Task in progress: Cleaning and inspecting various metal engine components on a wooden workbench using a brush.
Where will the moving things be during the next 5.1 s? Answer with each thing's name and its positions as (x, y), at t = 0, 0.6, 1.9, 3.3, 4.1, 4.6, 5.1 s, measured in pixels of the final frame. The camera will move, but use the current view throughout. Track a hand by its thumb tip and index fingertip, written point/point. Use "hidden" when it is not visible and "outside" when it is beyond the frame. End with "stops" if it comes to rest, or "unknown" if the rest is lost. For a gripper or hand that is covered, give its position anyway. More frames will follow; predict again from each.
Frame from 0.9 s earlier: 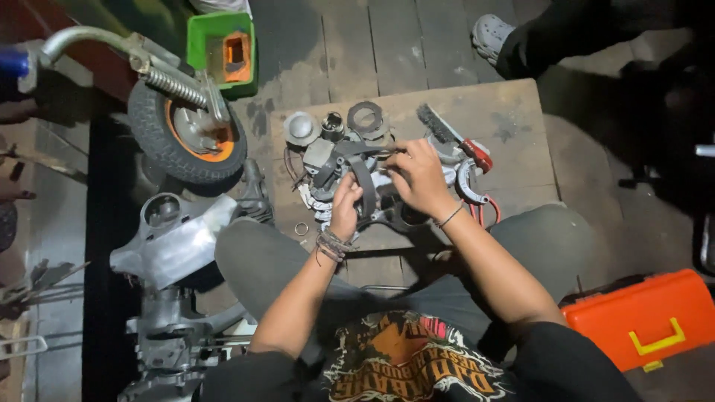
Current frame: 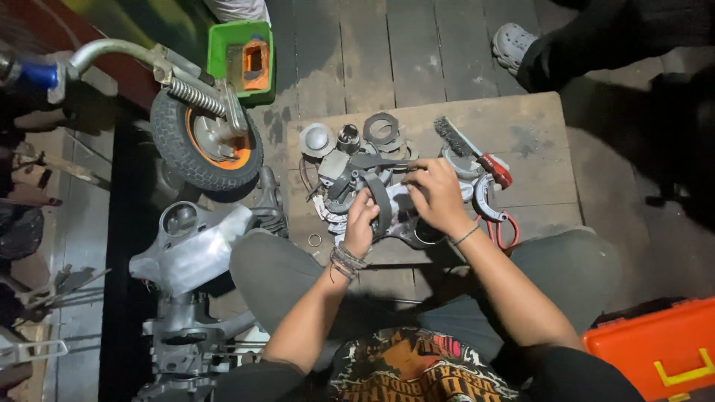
thin metal tool: (400, 169) (399, 171) (398, 176) (395, 181) (393, 182) (395, 177) (392, 183)
right hand: (411, 185)/(407, 183) (410, 187)/(406, 184) (404, 194)/(401, 192) (406, 192)/(402, 190) (396, 201)/(393, 201) (401, 197)/(402, 193) (395, 203)/(393, 202)

